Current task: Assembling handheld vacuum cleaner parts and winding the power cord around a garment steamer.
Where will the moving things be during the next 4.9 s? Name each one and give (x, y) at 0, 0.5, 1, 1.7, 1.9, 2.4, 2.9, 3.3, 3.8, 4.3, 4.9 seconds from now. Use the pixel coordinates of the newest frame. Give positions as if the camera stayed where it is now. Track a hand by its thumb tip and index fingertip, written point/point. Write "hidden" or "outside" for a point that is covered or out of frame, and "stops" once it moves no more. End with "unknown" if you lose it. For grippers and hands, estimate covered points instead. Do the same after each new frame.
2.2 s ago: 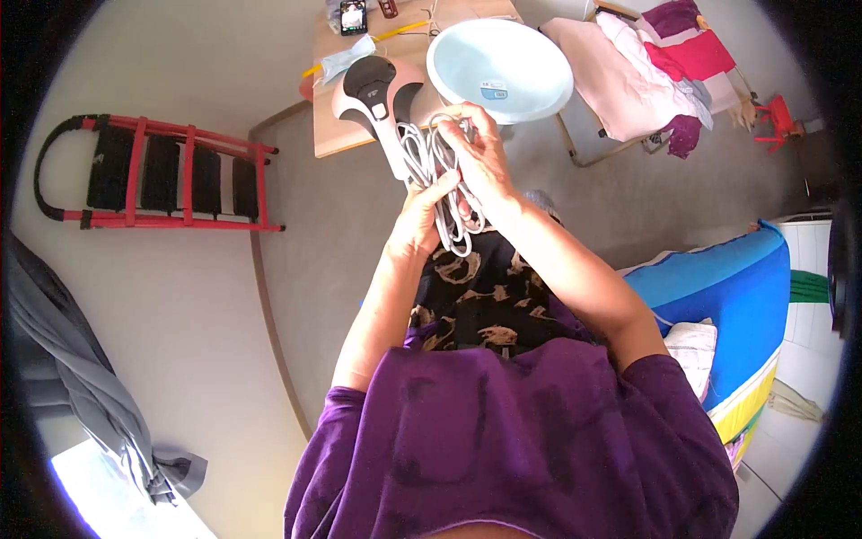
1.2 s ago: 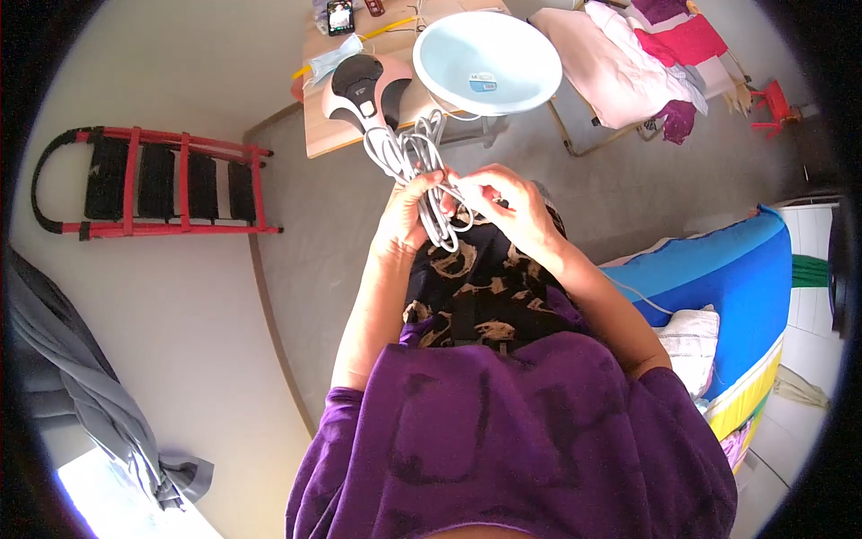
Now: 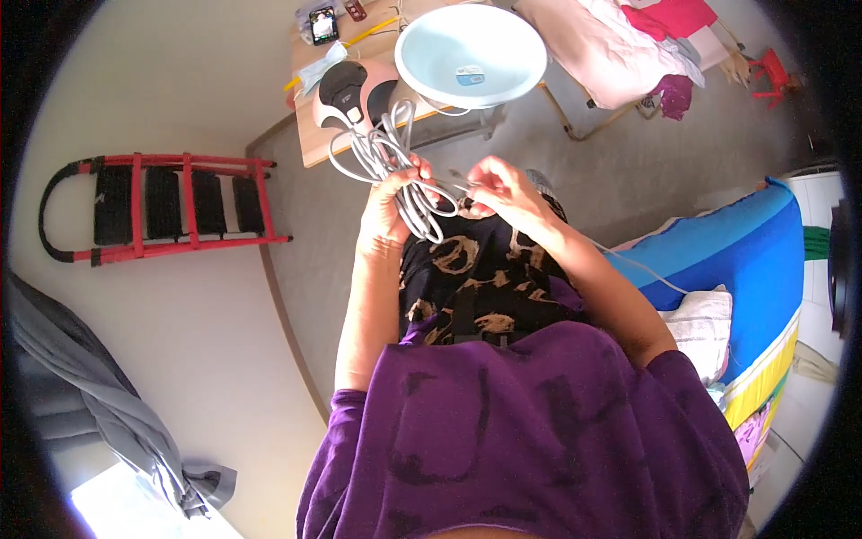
grey power cord: (404, 172) (381, 179) (389, 192) (355, 182) (365, 183) (366, 190) (416, 187) (429, 186) (425, 186) (375, 183) (402, 178)
left hand: (414, 172)/(416, 161) (381, 168)/(382, 157) (349, 177)/(359, 161) (352, 172)/(357, 166) (365, 172)/(370, 169) (372, 180)/(377, 175) (435, 181)/(431, 175) (448, 176)/(447, 170) (437, 175)/(437, 170) (382, 167)/(385, 172) (412, 169)/(418, 172)
right hand: (473, 191)/(472, 182) (606, 240)/(610, 227) (746, 197)/(744, 200) (574, 238)/(559, 231) (463, 220)/(453, 213) (518, 221)/(522, 222) (476, 150)/(470, 155) (442, 148)/(439, 149) (434, 148)/(435, 147) (513, 184)/(501, 168) (458, 207)/(458, 216)

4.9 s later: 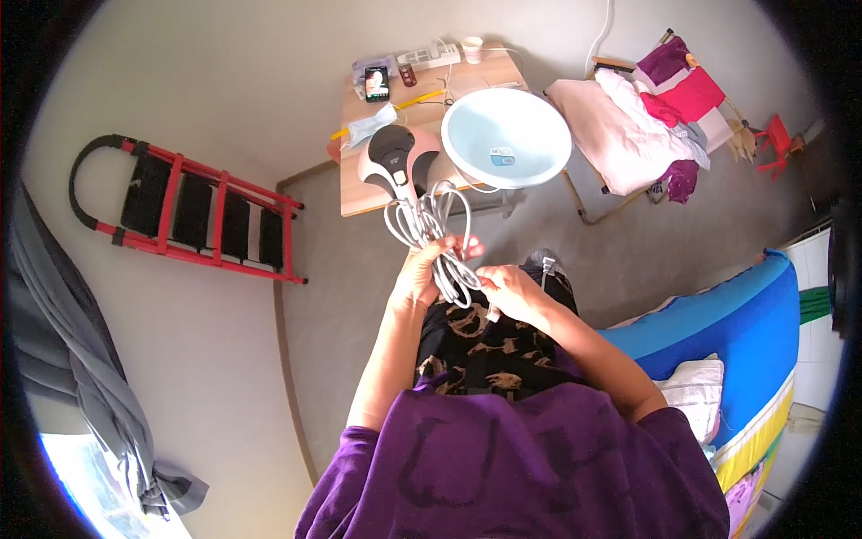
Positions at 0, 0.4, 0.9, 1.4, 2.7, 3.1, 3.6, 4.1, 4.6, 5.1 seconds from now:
grey power cord: (436, 245) (415, 243) (431, 242) (446, 251) (431, 248) (442, 254) (443, 252) (445, 255) (443, 251) (450, 253)
left hand: (448, 239)/(452, 242) (423, 237)/(428, 233) (447, 242)/(441, 244) (458, 247)/(454, 244) (444, 243)/(443, 242) (457, 250)/(457, 244) (455, 246)/(451, 237) (459, 249)/(456, 240) (457, 249)/(458, 238) (467, 255)/(462, 243)
right hand: (481, 278)/(479, 286) (503, 298)/(504, 290) (545, 254)/(543, 247) (499, 251)/(482, 240) (486, 254)/(482, 241) (479, 241)/(473, 231) (488, 227)/(481, 220) (491, 247)/(495, 236) (481, 253)/(481, 244) (478, 257)/(483, 256)

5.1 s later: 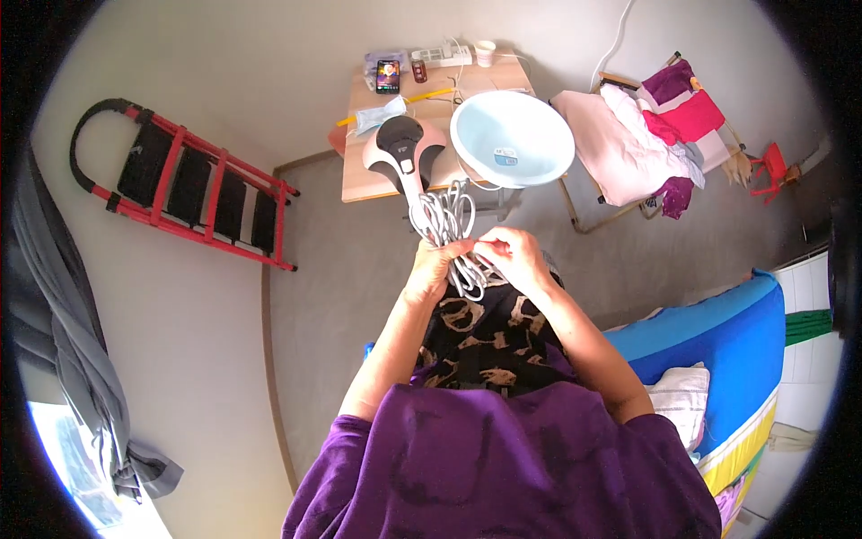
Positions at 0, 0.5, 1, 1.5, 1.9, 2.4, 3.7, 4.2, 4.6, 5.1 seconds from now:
left hand: (470, 244)/(466, 232) (474, 247)/(469, 233) (455, 240)/(452, 233) (468, 240)/(468, 228) (477, 237)/(472, 224) (477, 236)/(473, 223) (475, 235)/(468, 226) (476, 234)/(473, 226) (471, 231)/(476, 221) (467, 227)/(475, 218)
right hand: (481, 246)/(485, 246) (507, 231)/(503, 240) (532, 217)/(526, 220) (496, 236)/(499, 233) (484, 247)/(486, 241) (494, 235)/(494, 216) (483, 248)/(486, 243) (477, 256)/(477, 244) (463, 264)/(466, 233) (462, 253)/(475, 231)

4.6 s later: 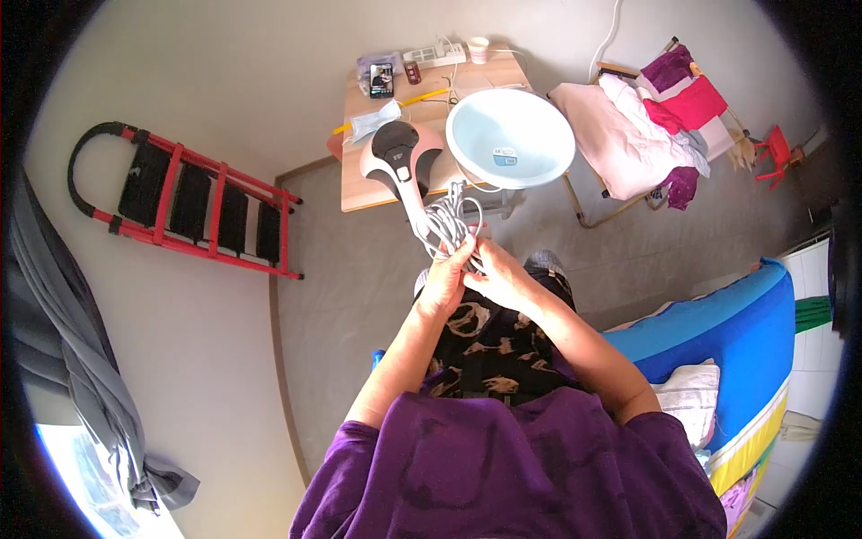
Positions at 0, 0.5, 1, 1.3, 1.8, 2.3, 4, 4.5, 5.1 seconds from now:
grey power cord: (457, 234) (456, 233) (465, 236) (470, 235) (455, 235) (470, 227) (450, 247) (441, 249) (422, 259)
left hand: (470, 238)/(475, 227) (466, 235)/(474, 224) (471, 257)/(471, 243) (458, 263)/(453, 269) (474, 251)/(468, 268) (441, 237)/(456, 258) (438, 237)/(455, 232) (421, 243)/(449, 234) (403, 263)/(429, 247)
right hand: (464, 272)/(466, 241) (463, 261)/(475, 237) (470, 261)/(488, 247) (476, 260)/(493, 250) (464, 268)/(480, 251) (469, 247)/(489, 240) (480, 249)/(472, 240) (463, 273)/(478, 247) (442, 296)/(458, 254)

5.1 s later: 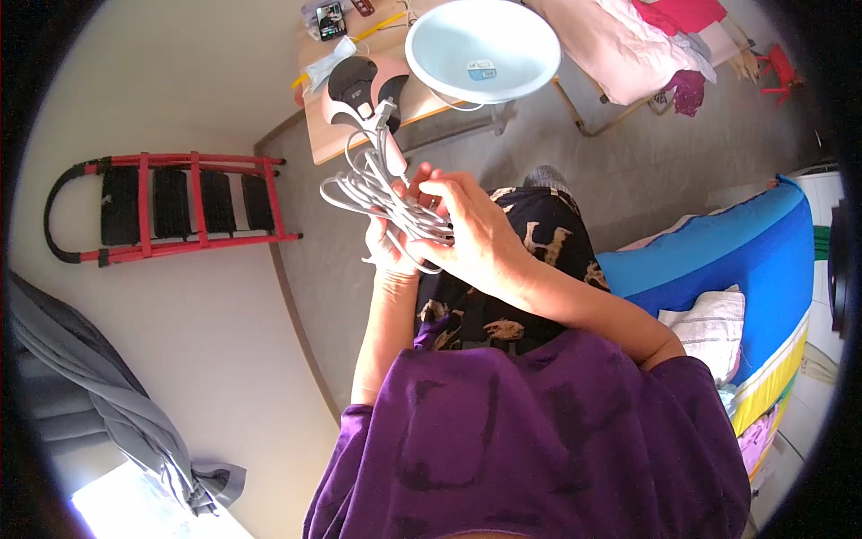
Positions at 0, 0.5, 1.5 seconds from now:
grey power cord: (392, 206) (416, 185) (448, 171)
left hand: (373, 215)/(400, 190) (404, 189)/(440, 166) (415, 187)/(419, 191)
right hand: (422, 244)/(431, 194) (430, 233)/(443, 185) (458, 192)/(457, 189)

